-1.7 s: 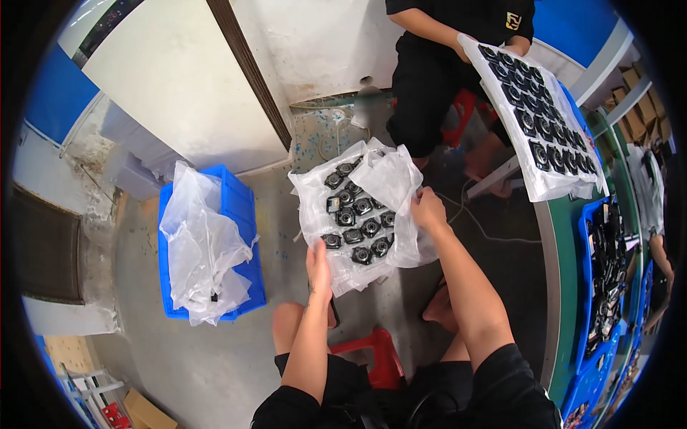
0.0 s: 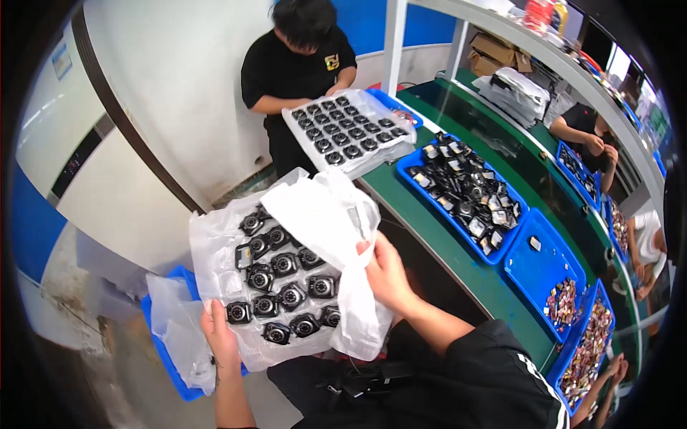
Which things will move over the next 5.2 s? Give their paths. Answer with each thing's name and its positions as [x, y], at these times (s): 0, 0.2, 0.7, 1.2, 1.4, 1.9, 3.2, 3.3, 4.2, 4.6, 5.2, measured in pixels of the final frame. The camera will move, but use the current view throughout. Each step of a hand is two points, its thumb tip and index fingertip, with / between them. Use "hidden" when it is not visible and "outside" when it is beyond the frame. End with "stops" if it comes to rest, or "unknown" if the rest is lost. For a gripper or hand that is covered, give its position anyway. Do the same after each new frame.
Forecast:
clear plastic tray with white wrapping sheet: [288, 270] [355, 236] [442, 200] [441, 174] [449, 170] [450, 168] [411, 130] [421, 129] [109, 253] [174, 334] [185, 334]
batch of black watch cases: [283, 279] [337, 233] [420, 188] [419, 164] [427, 156] [451, 158] [467, 188] stops
black watch case with silver label: hidden hidden hidden hidden hidden hidden [586, 236] [586, 236] [557, 219] hidden hidden
left hand: [213, 300]/[225, 309] [260, 245]/[274, 247] [384, 116]/[400, 127] [391, 58]/[402, 70] [399, 35]/[402, 46] [411, 24]/[417, 35] [444, 41]/[441, 35] [460, 52]/[459, 42] [144, 328]/[135, 316] [182, 376]/[178, 374] [207, 368]/[205, 367]
right hand: [359, 242]/[356, 246] [444, 218]/[435, 219] [501, 224]/[493, 217] [490, 211]/[479, 200] [499, 204]/[492, 194] [503, 198]/[496, 186] [434, 216]/[413, 197] [435, 210]/[419, 198] [551, 212]/[555, 216] [459, 140]/[458, 139] [524, 169]/[527, 168]

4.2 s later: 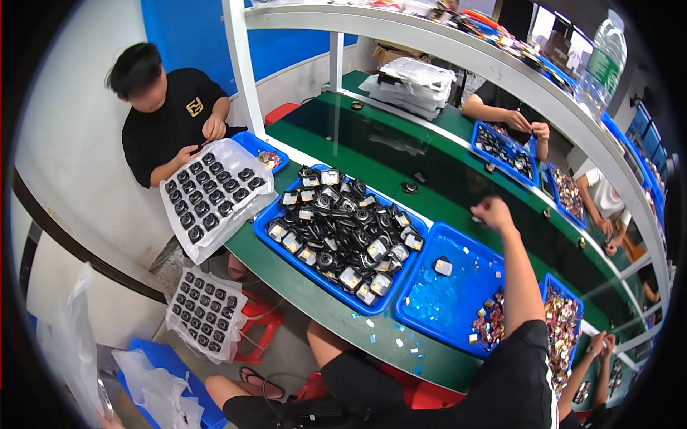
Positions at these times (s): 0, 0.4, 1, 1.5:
clear plastic tray with white wrapping sheet: [73, 349] [149, 405] [160, 402] [162, 390]
left hand: [122, 407]/[111, 398] outside [190, 428]/[189, 427] [263, 418]/[261, 418]
right hand: [469, 211]/[476, 213] [347, 158]/[348, 155] [423, 173]/[428, 170] [455, 184]/[457, 169]

